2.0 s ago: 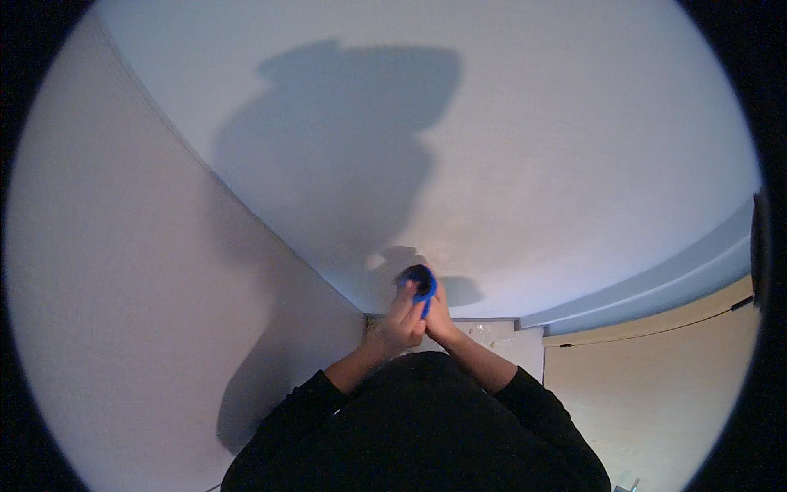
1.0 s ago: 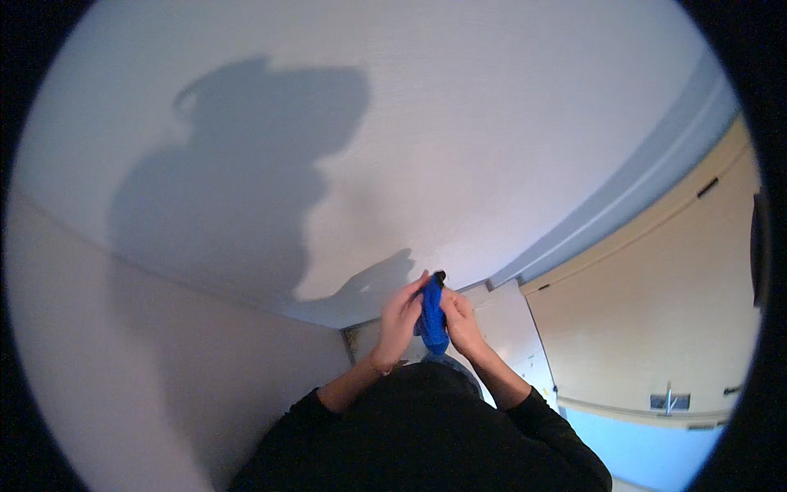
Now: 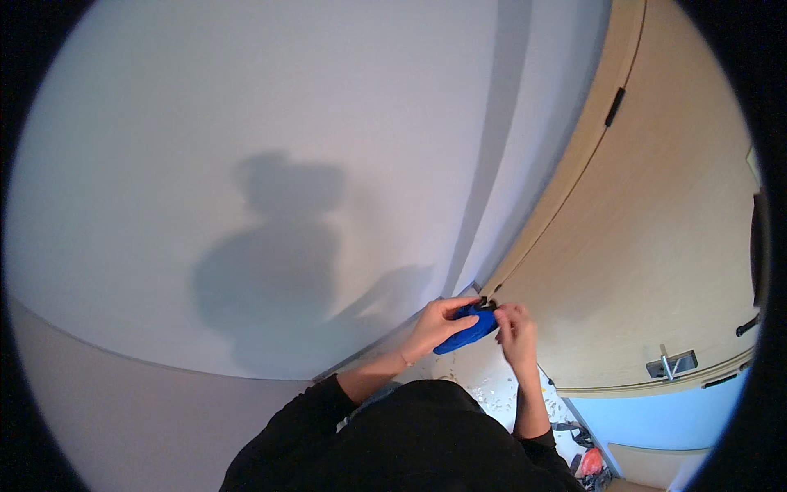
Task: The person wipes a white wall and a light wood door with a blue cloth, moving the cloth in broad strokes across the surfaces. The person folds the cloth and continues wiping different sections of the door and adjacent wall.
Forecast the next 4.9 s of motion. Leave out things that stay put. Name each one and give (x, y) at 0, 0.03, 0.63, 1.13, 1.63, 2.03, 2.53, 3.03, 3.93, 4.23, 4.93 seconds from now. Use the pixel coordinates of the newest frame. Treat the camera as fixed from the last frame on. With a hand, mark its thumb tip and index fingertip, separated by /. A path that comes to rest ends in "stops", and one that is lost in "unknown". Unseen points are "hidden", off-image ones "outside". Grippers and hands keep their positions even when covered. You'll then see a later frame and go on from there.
blue cloth with black trim: (467, 328) (479, 326) (587, 238) (651, 170) (688, 129) (671, 149) (660, 146) (634, 64) (593, 163) (572, 202) (619, 213)
left hand: (472, 320)/(478, 304) (481, 315)/(486, 298) (584, 245)/(583, 210) (648, 188)/(647, 152) (677, 119)/(685, 109) (669, 156)/(670, 129) (662, 153)/(659, 128) (626, 65)/(618, 31) (588, 165)/(587, 148) (570, 209)/(564, 194) (615, 219)/(621, 207)
right hand: (493, 317)/(492, 316) (508, 311)/(506, 311) (608, 247)/(612, 249) (682, 166)/(687, 169) (707, 134)/(712, 117) (676, 151)/(687, 135) (665, 146)/(667, 131) (638, 62)/(638, 43) (595, 166)/(599, 152) (579, 209)/(578, 192) (623, 222)/(628, 207)

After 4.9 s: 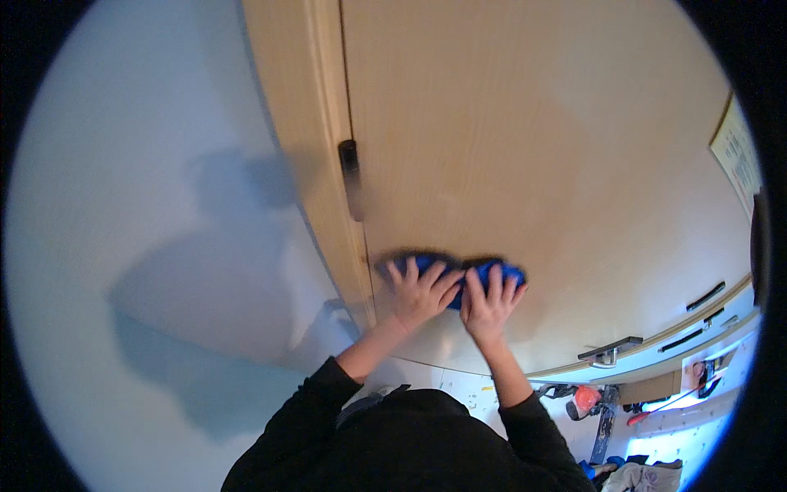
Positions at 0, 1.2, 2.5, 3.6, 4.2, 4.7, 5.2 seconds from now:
blue cloth with black trim: (457, 278) (555, 221) (579, 255) (439, 326) (403, 303) (468, 292) (491, 313)
left hand: (456, 285)/(458, 267) (555, 237)/(562, 199) (572, 274)/(585, 247) (428, 336)/(426, 325) (412, 302)/(402, 287) (465, 294)/(467, 283) (481, 314)/(488, 305)
right hand: (468, 287)/(468, 269) (566, 229)/(582, 198) (590, 270)/(605, 246) (448, 339)/(445, 323) (418, 321)/(413, 304) (471, 305)/(482, 292) (491, 320)/(501, 310)

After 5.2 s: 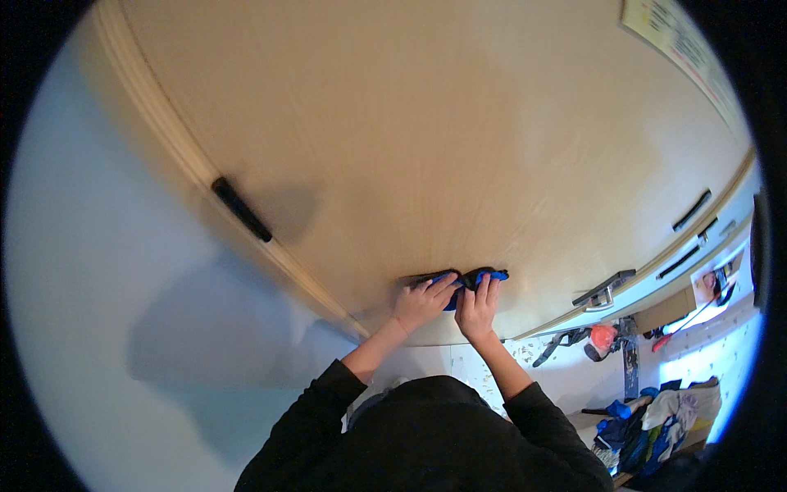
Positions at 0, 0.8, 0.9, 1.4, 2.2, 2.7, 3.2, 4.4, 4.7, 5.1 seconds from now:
blue cloth with black trim: (457, 285) (549, 245) (555, 238) (655, 174) (610, 237) (616, 246) (685, 159) (641, 247) (673, 214) (646, 239)
left hand: (448, 289)/(452, 279) (546, 260)/(556, 238) (544, 260)/(550, 240) (653, 184)/(674, 167) (603, 242)/(618, 229) (601, 262)/(613, 246) (683, 173)/(698, 151) (640, 260)/(651, 246) (667, 242)/(673, 205) (642, 262)/(654, 236)
right hand: (460, 292)/(466, 281) (550, 251)/(574, 236) (550, 243)/(565, 231) (673, 177)/(691, 159) (617, 241)/(634, 229) (615, 255)/(639, 247) (694, 156)/(718, 150) (633, 249)/(651, 245) (674, 221)/(691, 207) (644, 234)/(658, 233)

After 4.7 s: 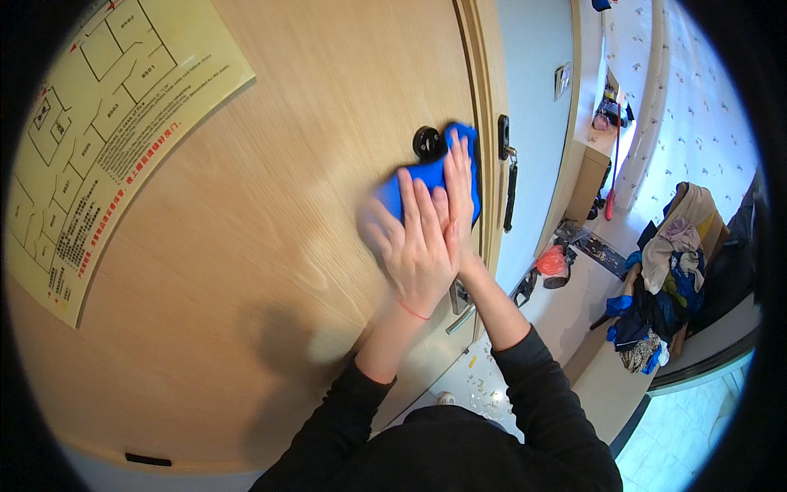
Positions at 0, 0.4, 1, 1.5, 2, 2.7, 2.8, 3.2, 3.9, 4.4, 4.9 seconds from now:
blue cloth with black trim: (428, 191) (439, 231) (451, 276) (455, 285) (449, 310) (471, 328) (472, 301) (464, 321) (446, 261) (462, 218) (467, 211)
left hand: (450, 223)/(418, 183) (451, 258)/(440, 223) (450, 304)/(451, 277) (451, 318)/(453, 290) (440, 336)/(443, 310) (460, 327)/(467, 304) (465, 320)/(472, 296) (445, 339)/(450, 320) (435, 297)/(432, 276) (453, 261)/(451, 229) (461, 259)/(455, 232)
right hand: (436, 194)/(449, 150) (434, 227)/(452, 205) (453, 275)/(471, 252) (454, 294)/(473, 274) (449, 326)/(463, 306) (486, 311)/(488, 300) (479, 303)/(479, 289) (462, 326)/(462, 312) (457, 269)/(452, 254) (459, 220)/(465, 191) (459, 214)/(460, 184)

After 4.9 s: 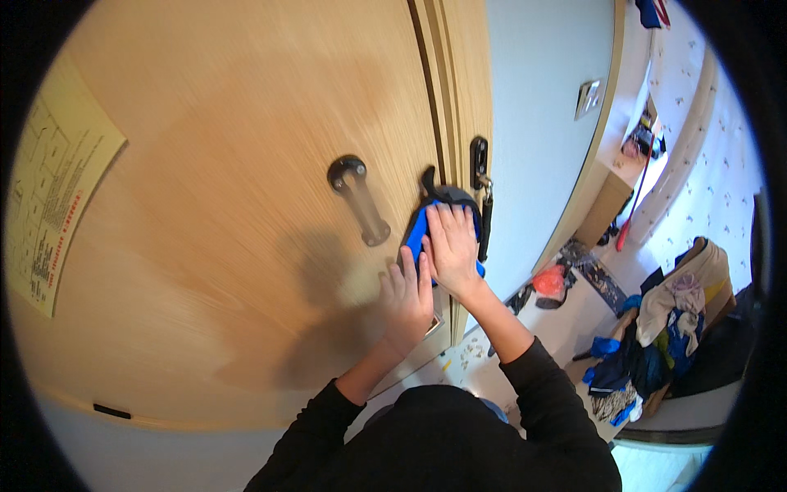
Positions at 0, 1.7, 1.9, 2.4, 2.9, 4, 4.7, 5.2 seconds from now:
blue cloth with black trim: (437, 234) (448, 228) (448, 240) (464, 267) (466, 281) (616, 187) (622, 63) (617, 82)
left hand: (423, 283)/(419, 254) (451, 250)/(439, 225) (448, 256)/(438, 238) (463, 292)/(454, 270) (475, 304)/(468, 286) (626, 211)/(608, 175) (628, 68)/(624, 50) (614, 83)/(616, 66)
right hand: (424, 237)/(429, 206) (456, 247)/(461, 214) (455, 257)/(455, 232) (462, 290)/(460, 269) (470, 303)/(465, 288) (631, 178)/(625, 180) (631, 47)/(633, 44) (614, 74)/(614, 61)

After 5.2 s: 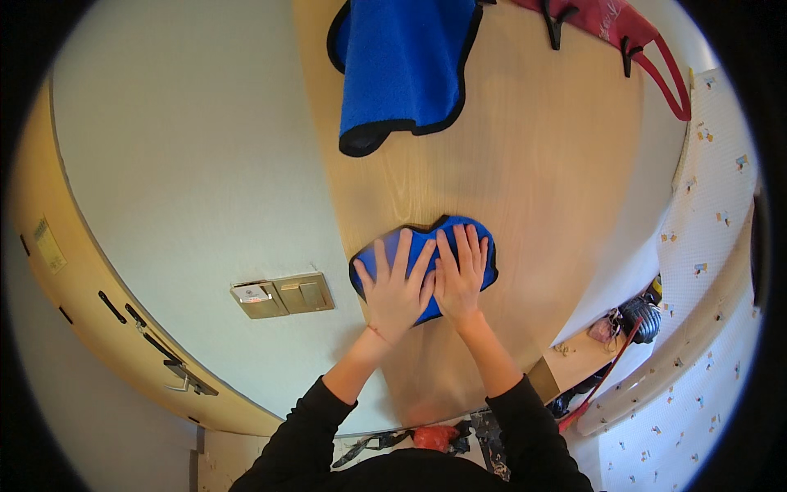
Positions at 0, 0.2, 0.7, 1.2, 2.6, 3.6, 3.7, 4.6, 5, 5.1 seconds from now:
blue cloth with black trim: (425, 267) (422, 210) (427, 336) (420, 301) (480, 211) (555, 196) (566, 226) (554, 302) (510, 348) (518, 327)
left hand: (430, 266)/(432, 235) (424, 218)/(424, 182) (426, 336)/(427, 318) (420, 312)/(418, 289) (482, 216)/(476, 183) (554, 206)/(554, 178) (565, 232)/(572, 209) (549, 315)/(563, 300) (499, 363)/(508, 346) (506, 339)/(514, 323)
right hand: (439, 249)/(438, 224) (442, 198)/(440, 167) (433, 329)/(434, 314) (432, 299)/(428, 280) (492, 212)/(490, 180) (569, 191)/(572, 165) (578, 219)/(584, 197) (557, 305)/(571, 291) (509, 353)/(519, 339) (516, 329)/(525, 314)

